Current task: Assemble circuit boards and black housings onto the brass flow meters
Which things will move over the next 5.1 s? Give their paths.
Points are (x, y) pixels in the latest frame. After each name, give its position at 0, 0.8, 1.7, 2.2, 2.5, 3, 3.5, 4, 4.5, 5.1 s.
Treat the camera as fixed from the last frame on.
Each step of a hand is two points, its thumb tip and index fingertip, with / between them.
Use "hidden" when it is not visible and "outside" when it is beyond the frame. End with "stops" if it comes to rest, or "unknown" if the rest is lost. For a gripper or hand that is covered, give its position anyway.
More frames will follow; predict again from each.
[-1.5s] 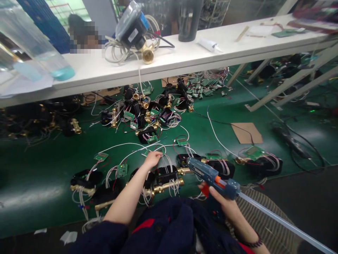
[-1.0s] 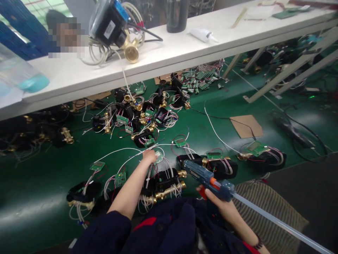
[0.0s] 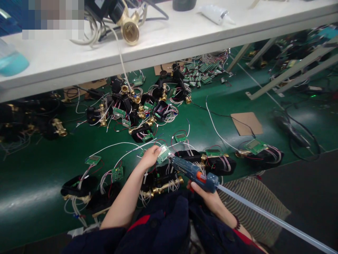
blue hot glue gun: (196, 175) (196, 175) (198, 173) (199, 173) (200, 173) (203, 173) (196, 172) (173, 182) (167, 178) (166, 178)
brass flow meter with black housing and board: (145, 186) (145, 186) (145, 186) (145, 186) (145, 186) (145, 186) (145, 186) (126, 198) (127, 196) (129, 194)
left hand: (160, 149)/(161, 153) (160, 149)/(161, 152) (159, 150)/(160, 153) (160, 149)/(160, 153) (160, 149)/(160, 153) (155, 144)/(153, 144) (140, 149)/(138, 150) (129, 172)/(127, 171) (131, 173)/(130, 172) (131, 172)/(131, 170)
right hand: (192, 184)/(189, 186) (192, 184)/(191, 188) (194, 182)/(192, 184) (194, 182)/(192, 185) (194, 181)/(192, 184) (198, 180)/(195, 178) (189, 182)/(188, 178) (169, 196)/(168, 193) (162, 191)/(165, 193) (161, 191)/(166, 194)

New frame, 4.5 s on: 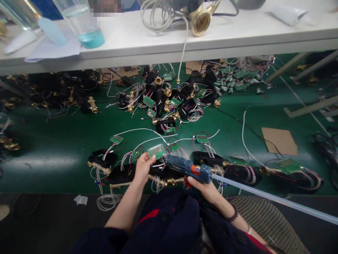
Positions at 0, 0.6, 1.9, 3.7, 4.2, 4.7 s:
blue hot glue gun: (190, 169) (189, 170) (194, 168) (285, 139) stops
right hand: (187, 178)/(186, 182) (187, 177)/(188, 183) (191, 174)/(190, 183) (328, 139)/(329, 143) unknown

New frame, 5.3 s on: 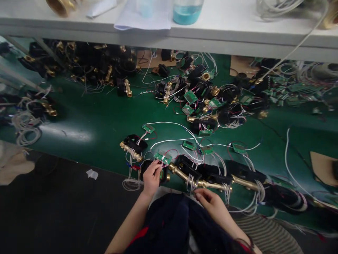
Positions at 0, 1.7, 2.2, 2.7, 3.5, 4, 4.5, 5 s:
brass flow meter with black housing and board: (134, 146) (59, 122) hidden hidden hidden (63, 116) stops
brass flow meter with black housing and board: (154, 169) (86, 136) hidden hidden hidden (78, 122) stops
brass flow meter with black housing and board: (185, 169) (97, 138) hidden hidden hidden (93, 124) stops
brass flow meter with black housing and board: (213, 176) (120, 141) (95, 123) hidden hidden (105, 125) stops
brass flow meter with black housing and board: (246, 176) (246, 176) (246, 176) (246, 176) (244, 166) (224, 170) (148, 161) (128, 162)
brass flow meter with black housing and board: (285, 197) (285, 197) (285, 197) (285, 197) (281, 190) (263, 188) (173, 164) (150, 160)
brass flow meter with black housing and board: (326, 215) (326, 215) (326, 215) (326, 215) (317, 207) (252, 185) (200, 168) (180, 165)
left hand: (160, 166)/(163, 166) (63, 135)/(67, 131) unknown
right hand: (197, 193)/(194, 195) (98, 136)/(102, 137) (95, 129)/(95, 123) (293, 204)/(296, 205) (299, 205)/(300, 204) (258, 171)/(255, 168) (182, 170)/(183, 176) (161, 165)/(164, 168)

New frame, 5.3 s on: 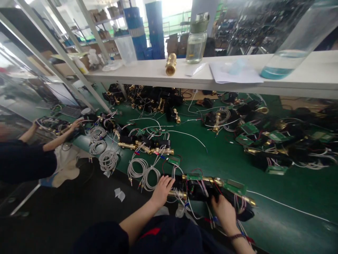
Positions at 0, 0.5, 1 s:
brass flow meter with black housing and board: (172, 186) (150, 171) (134, 167)
brass flow meter with black housing and board: (200, 188) (171, 177) (151, 173)
brass flow meter with black housing and board: (236, 201) (200, 189) (176, 181)
left hand: (166, 187)/(174, 180) (139, 169)/(149, 165) (119, 164)/(130, 163)
right hand: (214, 197)/(216, 203) (181, 185)/(182, 189) (159, 178)/(161, 180)

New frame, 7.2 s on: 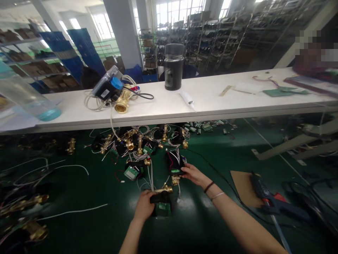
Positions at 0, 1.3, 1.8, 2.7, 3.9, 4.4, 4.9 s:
brass flow meter with open black housing and LCD board: (175, 163) (247, 244) outside outside hidden hidden hidden
left hand: (148, 206)/(157, 196) (247, 238)/(234, 240) (259, 245)/(252, 252) outside unknown
right hand: (179, 167)/(179, 167) outside/(239, 244) (235, 253)/(232, 249) outside unknown

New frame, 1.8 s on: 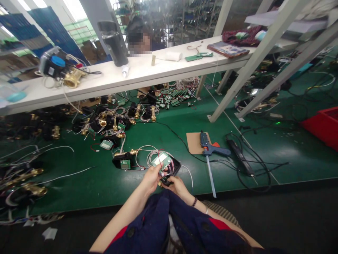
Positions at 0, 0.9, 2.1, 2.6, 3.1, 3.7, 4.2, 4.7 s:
brass flow meter with open black housing and LCD board: (169, 169) (174, 171) (181, 198) (181, 201) (170, 194) (170, 179) (165, 175) (165, 172)
left hand: (166, 160)/(164, 166) (171, 152)/(165, 159) (184, 182)/(184, 181) (170, 183)/(169, 185) (149, 171)/(148, 179) (132, 149)/(142, 152) (151, 175)/(152, 177) (85, 143)/(90, 142)
right hand: (165, 174)/(166, 174) (172, 186)/(172, 173) unknown

